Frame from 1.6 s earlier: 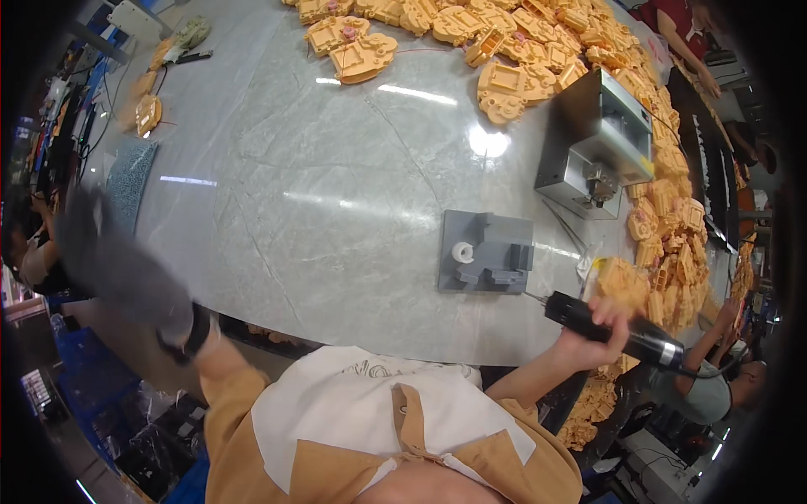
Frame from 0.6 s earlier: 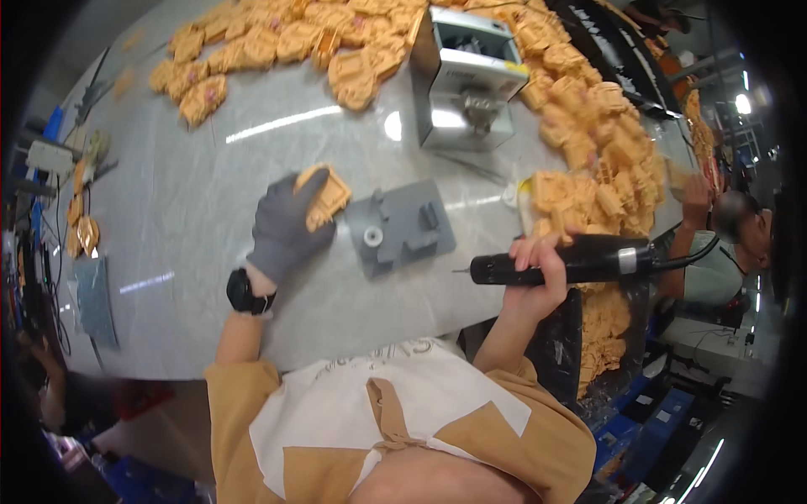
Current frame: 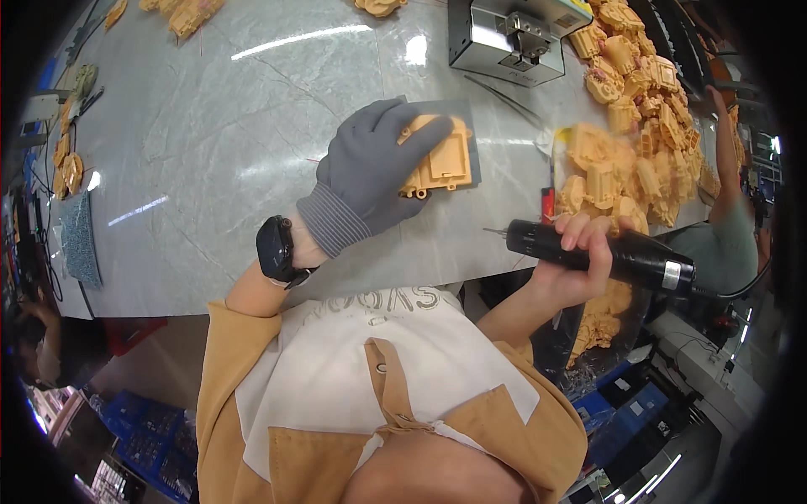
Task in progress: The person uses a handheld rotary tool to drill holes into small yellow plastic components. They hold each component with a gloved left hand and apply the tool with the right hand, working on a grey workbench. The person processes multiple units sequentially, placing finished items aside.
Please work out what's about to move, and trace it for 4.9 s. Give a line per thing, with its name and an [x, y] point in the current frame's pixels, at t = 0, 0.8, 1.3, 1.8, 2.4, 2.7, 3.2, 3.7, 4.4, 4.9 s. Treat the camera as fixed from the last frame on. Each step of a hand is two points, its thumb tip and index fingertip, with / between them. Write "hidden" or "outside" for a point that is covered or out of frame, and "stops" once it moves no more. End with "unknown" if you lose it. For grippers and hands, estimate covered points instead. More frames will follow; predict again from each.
black electric screwdriver: [600, 256] [599, 255] [680, 99] [628, 41] [601, 181] [582, 153] [560, 169] [547, 167] [663, 97] [600, 176]
yellow plastic housing: [429, 154] [406, 146] [441, 140] [428, 151] stops
left hand: [421, 188]/[449, 121] [388, 73]/outside [467, 175]/[470, 100] [422, 190]/[414, 121] stops
right hand: [602, 237]/[625, 207] [603, 238]/[626, 208] [655, 44]/[688, 52] [568, 13]/outside [547, 142]/[600, 100] [520, 119]/[575, 84] [496, 130]/[565, 100] [513, 144]/[573, 81] [630, 47]/[655, 30] [579, 152]/[650, 92]

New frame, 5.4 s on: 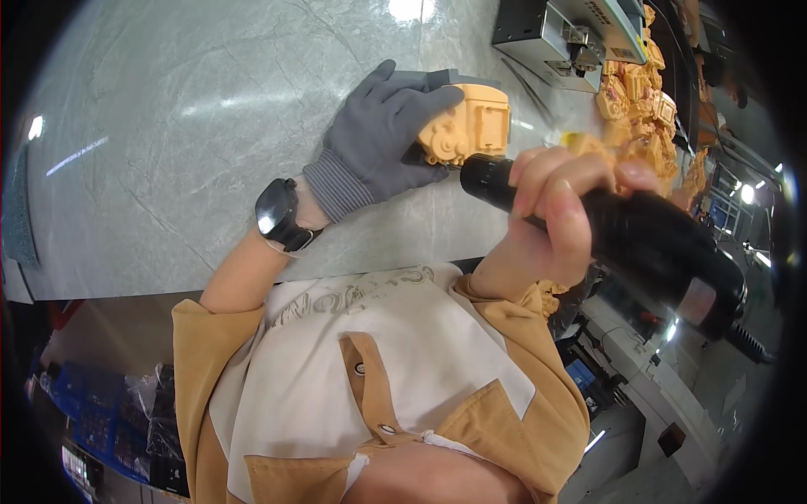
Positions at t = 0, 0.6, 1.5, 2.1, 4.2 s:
black electric screwdriver: [605, 233] [585, 209] [685, 90] [655, 168] [608, 233]
left hand: [436, 166]/[462, 90] [441, 166]/[463, 95] [434, 168]/[454, 97] [443, 170]/[449, 83] [64, 370]/[41, 384]
right hand: [569, 196]/[644, 155] [536, 186]/[610, 141] [661, 47]/[690, 58] [617, 103]/[674, 84] [610, 215]/[631, 193]

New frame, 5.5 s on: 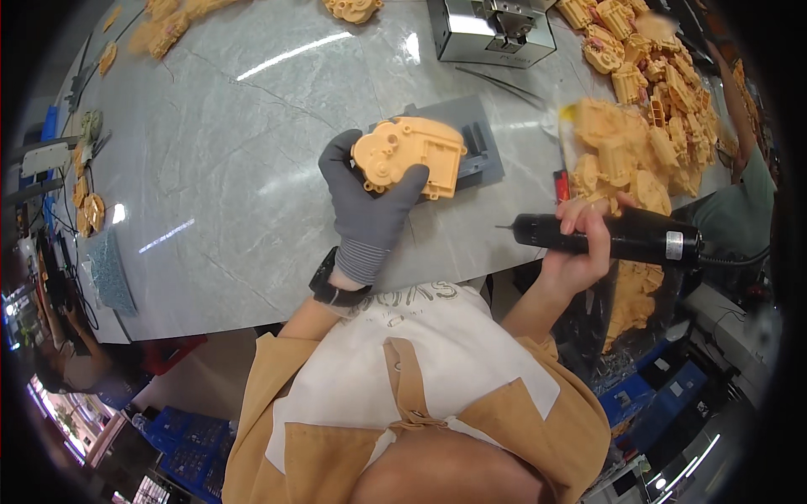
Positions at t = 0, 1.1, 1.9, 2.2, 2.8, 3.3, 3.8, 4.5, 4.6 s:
black electric screwdriver: [608, 237] [630, 224] outside [594, 180] [540, 148] [512, 162] outside [442, 203] [435, 201]
yellow plastic housing: [409, 156] [447, 143] [412, 152] [419, 150] [427, 150] [421, 154] [423, 152] [427, 147] [427, 147]
grey plastic jig: [451, 146] [451, 146] [425, 150] [432, 149] [439, 150] [433, 154] [430, 151] stops
left hand: [423, 167]/[362, 135] [465, 169]/[473, 101] [412, 190]/[394, 119] [416, 190]/[395, 121] [415, 193]/[393, 120] [414, 193]/[390, 126] [415, 192]/[390, 122] [410, 192]/[386, 118] unknown
right hand: [596, 215]/[618, 186] [626, 202]/[651, 167] outside [543, 141]/[589, 69] [466, 120]/[530, 64] [435, 152]/[481, 93] outside [423, 202]/[438, 93] [414, 198]/[426, 90]

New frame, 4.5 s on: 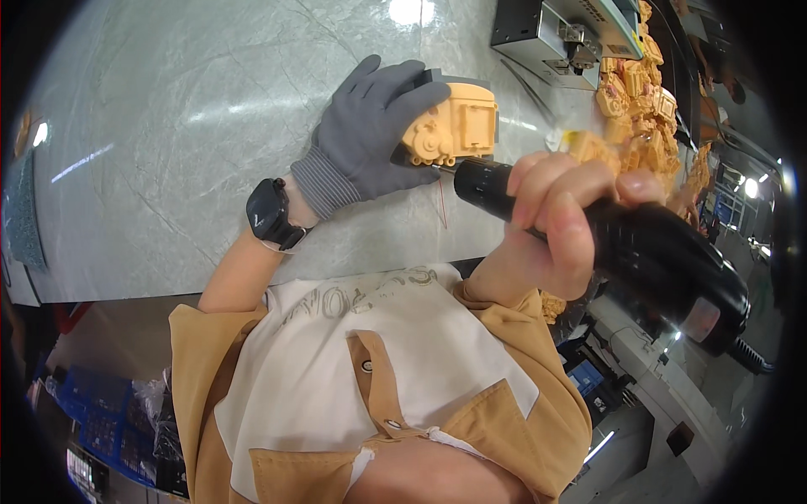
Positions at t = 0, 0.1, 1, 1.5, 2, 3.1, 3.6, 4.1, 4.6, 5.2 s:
black electric screwdriver: [605, 239] [603, 236] [599, 226] [684, 76] [652, 174] [623, 104] [637, 262] [627, 230] [616, 208] [609, 253]
yellow plastic housing: [449, 125] [449, 125] [450, 124] [455, 126] [451, 124] [452, 125] [475, 147] [432, 162] hidden hidden
grey plastic jig: [444, 121] [444, 121] [445, 120] [450, 122] [445, 122] [441, 121] [444, 144] stops
right hand: [566, 222]/[647, 163] [560, 215]/[642, 155] [519, 177]/[590, 149] [655, 39]/[687, 48] [619, 122]/[671, 100] [550, 45]/[604, 28] [655, 253]/[685, 235] [640, 218]/[667, 197] [619, 197]/[639, 181] [607, 236]/[628, 219]

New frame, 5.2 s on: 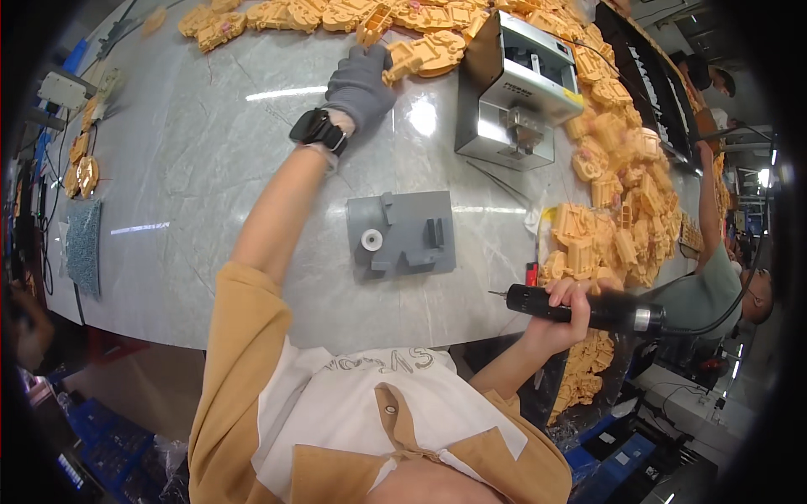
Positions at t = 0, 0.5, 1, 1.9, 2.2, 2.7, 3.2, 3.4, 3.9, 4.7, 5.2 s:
black electric screwdriver: [586, 309] [580, 307] [577, 299] [572, 303] [572, 302] [532, 291] [528, 296] [527, 298] [534, 286] [535, 280] [534, 279]
yellow plastic housing: [403, 59] [417, 226] [426, 226] [407, 237] [405, 236] [408, 254] [409, 254] [409, 257] [398, 266] [410, 257] [413, 239]
left hand: [390, 83]/[379, 61] [389, 270]/[407, 253] [437, 265]/[452, 202] [394, 270]/[403, 205] [390, 267]/[402, 206] [391, 279]/[408, 226] [392, 283]/[409, 222] [396, 279]/[411, 214] [392, 294]/[396, 226] [424, 281]/[422, 214] [435, 259]/[433, 212]
right hand: [578, 293]/[604, 270] [576, 295]/[600, 266] [569, 286]/[592, 257] [568, 286]/[591, 257] [567, 286]/[593, 256] [479, 260]/[522, 242] [471, 261]/[519, 245] [468, 263]/[513, 249] [484, 254]/[525, 235] [487, 247]/[531, 225] [484, 247]/[526, 225]

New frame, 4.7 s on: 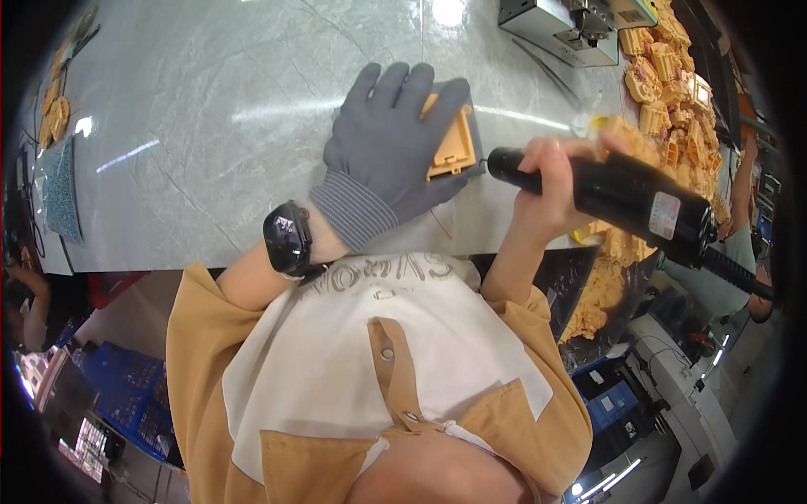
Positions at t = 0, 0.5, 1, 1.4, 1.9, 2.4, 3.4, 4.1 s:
black electric screwdriver: [603, 195] [601, 193] [598, 188] [735, 111] [695, 32] [647, 232] [644, 250] [637, 237]
yellow plastic housing: [441, 139] [446, 116] [446, 137] [471, 122] [460, 127] [452, 128] [436, 132] [447, 131]
grey plastic jig: [419, 134] [419, 134] [419, 134] [419, 134] [419, 134] [442, 132] [431, 130] [435, 129]
left hand: [454, 173]/[460, 85] [471, 147]/[474, 86] [441, 133]/[462, 87] [473, 124]/[489, 70] [474, 123]/[471, 81] [438, 116]/[445, 73] [410, 133]/[373, 80] [435, 145]/[398, 125]

